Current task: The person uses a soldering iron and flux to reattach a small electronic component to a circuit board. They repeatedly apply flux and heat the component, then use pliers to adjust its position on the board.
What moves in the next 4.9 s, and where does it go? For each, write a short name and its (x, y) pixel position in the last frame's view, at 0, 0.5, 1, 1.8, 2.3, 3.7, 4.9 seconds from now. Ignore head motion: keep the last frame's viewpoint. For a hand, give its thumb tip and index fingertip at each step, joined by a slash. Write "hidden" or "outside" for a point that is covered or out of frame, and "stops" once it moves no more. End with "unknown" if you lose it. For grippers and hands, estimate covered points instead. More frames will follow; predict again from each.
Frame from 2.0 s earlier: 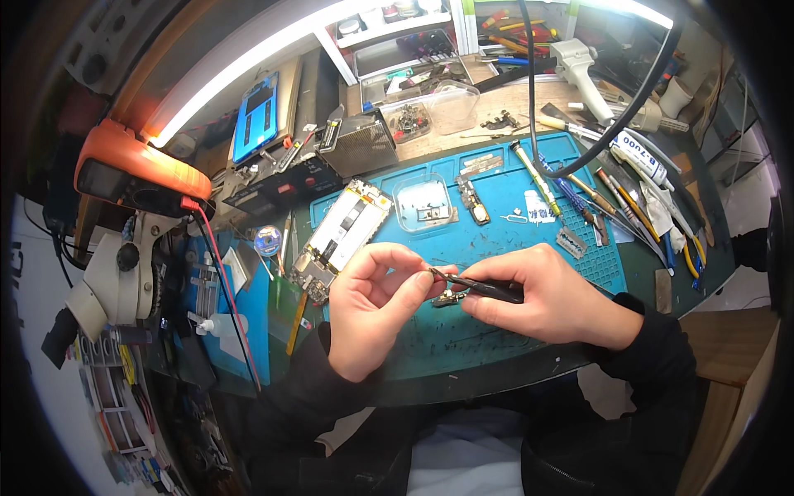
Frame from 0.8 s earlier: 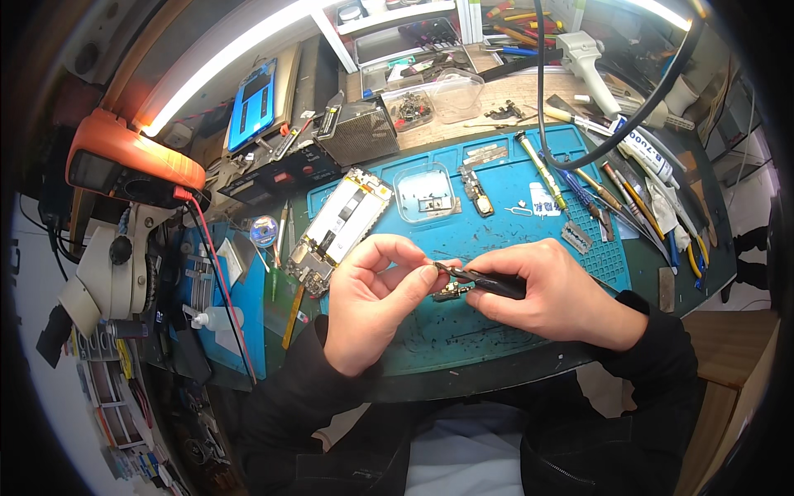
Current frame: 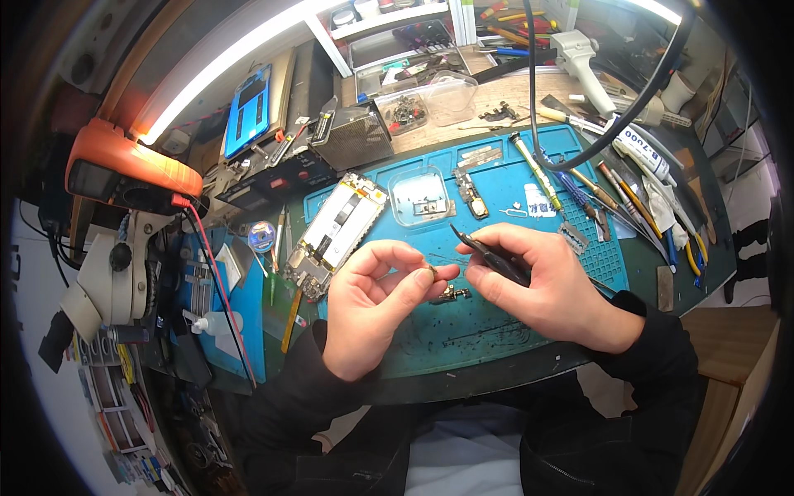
black-handled cutting pliers: (489, 257) (544, 238) (609, 239) stops
tiny metal electronic component: (433, 270) (438, 283) (436, 328) (420, 336) (427, 334) (420, 331) (420, 331)
yellow flux syringe: hidden hidden hidden (597, 130) (511, 339) (492, 341) (492, 341)
left hand: (424, 275)/(422, 259) (425, 287)/(434, 272) (422, 348)/(435, 329) (418, 336)/(419, 323) (427, 347)/(423, 328) (427, 370)/(431, 341) (426, 368)/(431, 340)
right hand: (473, 277)/(470, 257) (546, 257)/(559, 218) (602, 242)/(620, 213) (589, 119)/(584, 102) (551, 392)/(534, 360) (534, 374)/(530, 363) (532, 373)/(530, 364)

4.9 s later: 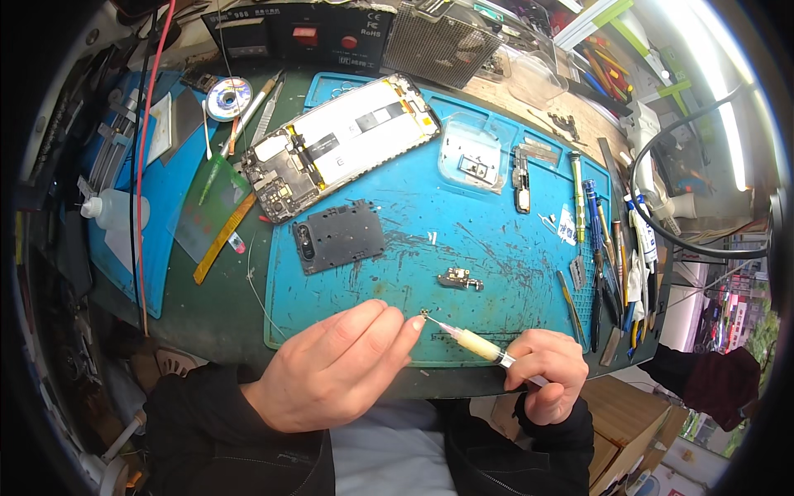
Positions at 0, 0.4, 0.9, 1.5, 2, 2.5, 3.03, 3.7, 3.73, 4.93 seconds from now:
yellow flux syringe: (485, 347) (486, 347) (598, 281) hidden hidden hidden hidden hidden hidden hidden
thin solder wire: (251, 280) (251, 280) (251, 280) hidden hidden (245, 259) (335, 266) (334, 290) (327, 288) (308, 298)
left hand: (388, 352)/(413, 324) (387, 347)/(406, 324) (379, 348)/(405, 322) (385, 403)/(386, 396) (253, 300)/(264, 290) (268, 295)/(255, 292) (340, 309)/(334, 304) (396, 327)/(402, 331) (385, 327)/(389, 330) (384, 340)/(394, 346)
right hand: (544, 399)/(508, 379) (542, 398)/(509, 378) (593, 325)/(591, 299) unknown

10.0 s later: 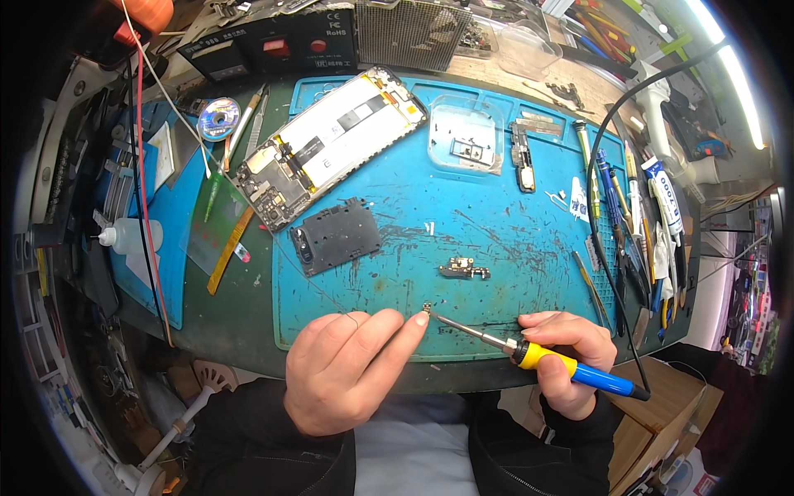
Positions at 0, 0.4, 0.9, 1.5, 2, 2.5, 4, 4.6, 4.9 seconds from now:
yellow and blue soldering iron: (535, 356) (547, 351) (529, 382) (516, 390) (517, 387) hidden (719, 353) hidden hidden
thin solder wire: (324, 295) (322, 293) (354, 190) stops
left hand: (387, 348)/(414, 318) (387, 348)/(413, 317) (406, 377)/(404, 328) (377, 349)/(407, 319) (380, 346)/(418, 320) (382, 349)/(420, 320) (388, 331)/(402, 315) (396, 321)/(394, 310) (391, 321)/(391, 308)
right hand: (530, 360)/(530, 335) (530, 375)/(539, 332) (505, 408)/(524, 366) (494, 391)/(511, 367) (494, 392)/(510, 367) unknown

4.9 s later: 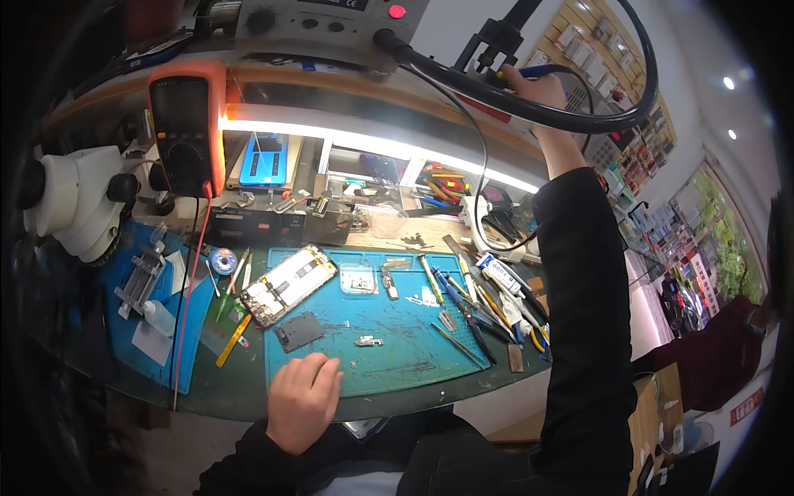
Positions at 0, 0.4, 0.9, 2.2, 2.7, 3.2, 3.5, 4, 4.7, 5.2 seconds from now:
yellow flux syringe: hidden hidden (472, 269) (414, 382) stops
yellow and blue soldering iron: (511, 74) (495, 81) hidden hidden hidden hidden hidden hidden hidden hidden
left hand: (336, 377)/(335, 365) (325, 377)/(326, 363) (328, 376)/(332, 362) (348, 396)/(352, 372) (350, 396)/(352, 373) unknown
right hand: (506, 64)/(518, 83) (475, 261)/(469, 266) (472, 279)/(468, 273) (453, 369)/(430, 388) (445, 374)/(432, 388) (440, 374)/(432, 388) (438, 374)/(432, 388) (436, 374)/(433, 388) stops

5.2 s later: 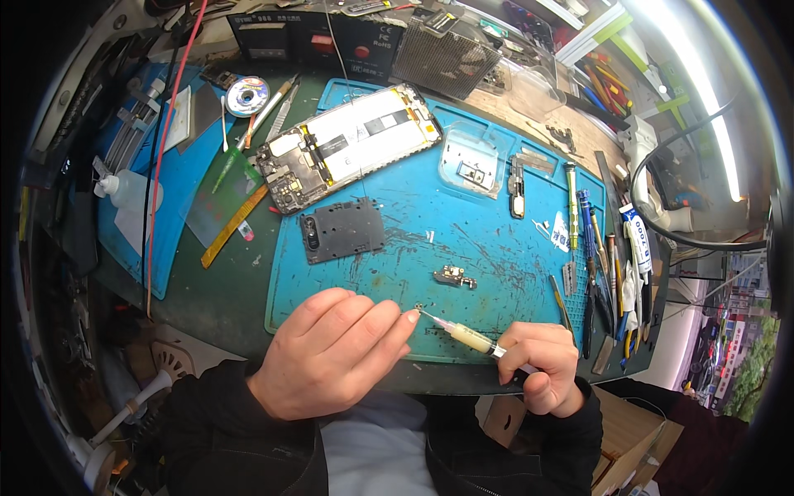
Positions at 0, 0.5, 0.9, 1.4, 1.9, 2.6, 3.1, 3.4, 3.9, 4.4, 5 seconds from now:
yellow flux syringe: (478, 340) (563, 291) (601, 294) (598, 280) stops
yellow and blue soldering iron: hidden hidden hidden hidden hidden hidden (659, 335) (504, 389) (497, 386) stops
right hand: (521, 390)/(508, 377) (578, 339)/(560, 317) (624, 306)/(649, 282) unknown

